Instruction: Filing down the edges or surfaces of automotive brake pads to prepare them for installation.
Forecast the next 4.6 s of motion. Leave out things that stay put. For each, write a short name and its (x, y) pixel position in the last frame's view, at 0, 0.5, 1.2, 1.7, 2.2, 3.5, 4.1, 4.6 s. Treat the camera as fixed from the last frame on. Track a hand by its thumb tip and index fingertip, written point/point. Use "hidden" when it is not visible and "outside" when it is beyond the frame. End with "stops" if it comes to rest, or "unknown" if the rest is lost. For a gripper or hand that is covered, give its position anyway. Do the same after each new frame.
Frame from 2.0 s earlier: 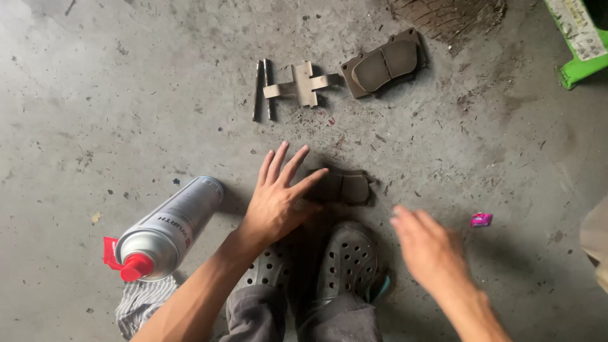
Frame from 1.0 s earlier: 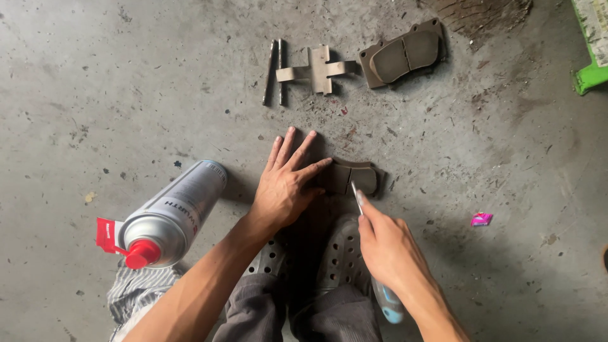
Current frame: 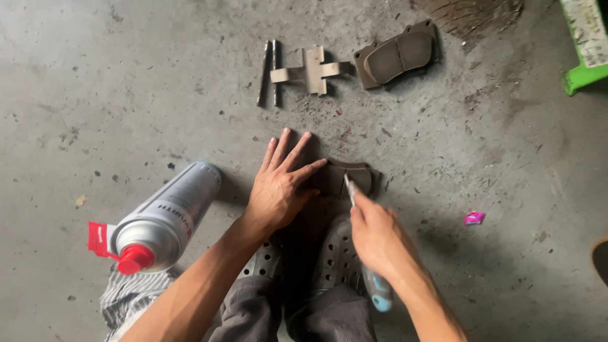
brown brake pad: (397, 55) (397, 55) (381, 146) stops
screwdriver with black and blue handle: (365, 243) (411, 170) (406, 216) (387, 216) (399, 195) (400, 195) (403, 191) (387, 226)
left hand: (316, 192)/(326, 160) (367, 141)/(359, 85) (345, 187)/(358, 158) (339, 194)/(357, 157) stops
right hand: (360, 208)/(358, 186) (405, 152)/(413, 127) (398, 226)/(407, 186) (380, 220)/(387, 185) (386, 201)/(393, 170) (385, 202)/(394, 172) (388, 197)/(399, 166) (378, 229)/(387, 197)

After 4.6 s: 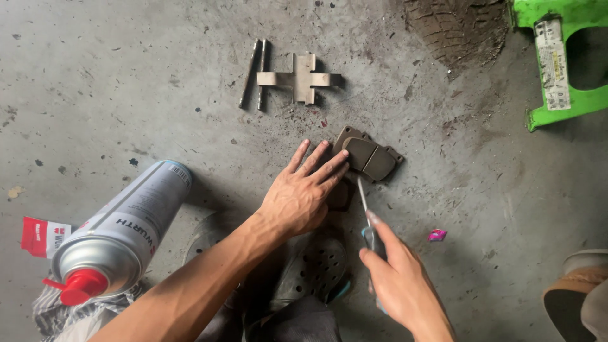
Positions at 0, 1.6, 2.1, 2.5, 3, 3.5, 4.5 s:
brown brake pad: (339, 196) (339, 196) (330, 201) (333, 212) (319, 178) (326, 199) (324, 193)
brown brake pad: (369, 156) (369, 141) stops
screwdriver with black and blue handle: (371, 239) (388, 267) stops
long flat metal file: hidden hidden hidden hidden (376, 262) (369, 259) (360, 247)
left hand: (320, 205)/(345, 164) (210, 312)/(212, 294) (315, 198)/(325, 171) (329, 241)/(315, 191) (326, 207)/(310, 162) (313, 225)/(320, 186) (310, 217)/(311, 173)

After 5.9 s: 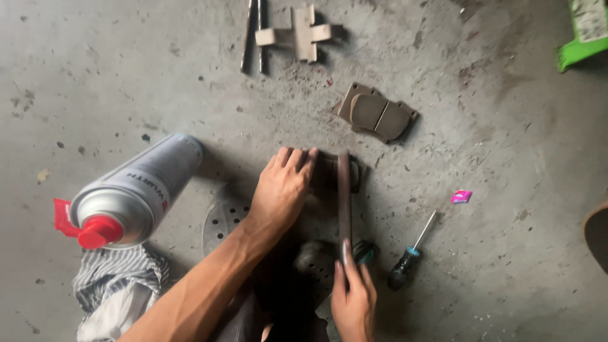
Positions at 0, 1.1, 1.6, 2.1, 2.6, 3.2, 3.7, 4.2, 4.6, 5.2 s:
long flat metal file: (345, 214) (347, 201) (355, 221) (344, 202) (356, 206) (362, 202) (346, 206) (347, 209) (334, 189) (344, 211)
left hand: (305, 181)/(314, 146) (307, 190)/(311, 154) (307, 190)/(310, 149) (308, 192)/(311, 149) (297, 186)/(303, 149) (298, 184)/(305, 151) (306, 184)/(316, 158) (303, 181)/(312, 155) stops
right hand: (341, 264)/(349, 241) (341, 252)/(347, 228) (347, 257)/(355, 236) (346, 242)/(353, 222) (356, 253)/(363, 229) (356, 259)/(364, 233) (341, 253)/(350, 231) (336, 254)/(345, 228) (327, 247)/(335, 223) (329, 254)/(339, 229)

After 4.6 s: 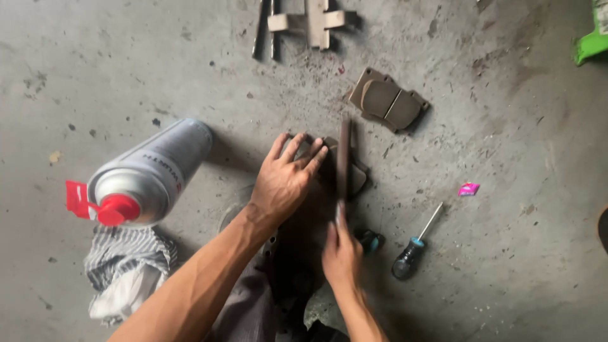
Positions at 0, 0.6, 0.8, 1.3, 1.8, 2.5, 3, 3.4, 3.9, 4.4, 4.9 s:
long flat metal file: (342, 178) (351, 200) (342, 207) (342, 184) (344, 196) (353, 210) (343, 171) (350, 192) (348, 186) (342, 186) (359, 205)
right hand: (332, 235)/(341, 211) (334, 241)/(345, 217) (332, 240)/(344, 217) (333, 236)/(343, 211) (336, 239)/(345, 214) (339, 247)/(349, 223) (336, 232)/(347, 207) (343, 241)/(353, 217) (338, 238)/(348, 211) (337, 239)/(346, 212) (347, 247)/(356, 221)

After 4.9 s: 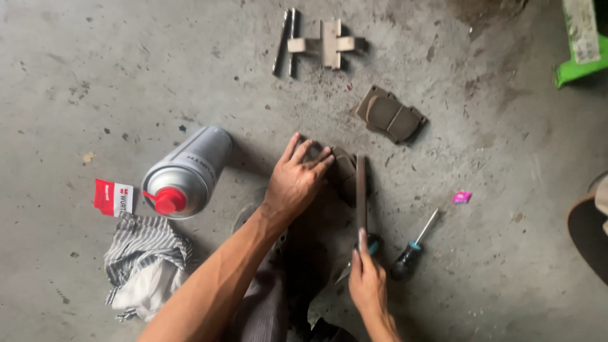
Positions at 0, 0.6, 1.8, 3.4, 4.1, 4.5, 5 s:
brown brake pad: (339, 173) (338, 178) (329, 158) hidden hidden (333, 163) (330, 156)
long flat metal file: (362, 209) (374, 233) (341, 193) hidden hidden (356, 193) (342, 176)
left hand: (322, 178)/(329, 155) (321, 181)/(327, 158) (320, 182)/(309, 160) (318, 163)/(315, 162) unknown
right hand: (351, 247)/(359, 223) (364, 272)/(376, 249) (334, 231)/(344, 206) (342, 177)/(340, 183) unknown

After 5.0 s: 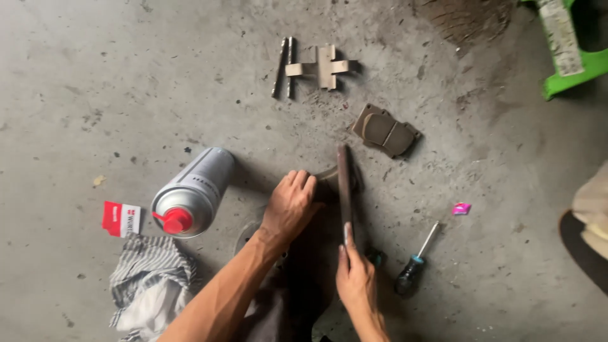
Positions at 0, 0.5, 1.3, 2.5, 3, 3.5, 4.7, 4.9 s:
brown brake pad: (333, 181) (334, 179) (334, 178) (332, 184) (342, 187) (339, 185) (369, 221) (341, 192)
long flat metal file: (346, 199) (349, 189) (354, 197) (346, 173) (397, 229) (395, 229) (415, 176) (394, 223)
left hand: (322, 209)/(314, 187) (322, 209)/(313, 187) (326, 208)/(316, 187) (322, 208)/(314, 188) (329, 192)/(329, 169) (321, 204)/(330, 186) (360, 243)/(352, 218) (352, 212)/(343, 192)
right hand: (345, 251)/(353, 227) (334, 252)/(345, 228) (336, 259)/(347, 241) (347, 231)/(351, 206) (375, 268)/(394, 250) (374, 268)/(390, 250) (369, 269)/(371, 258) (365, 266)/(382, 248)

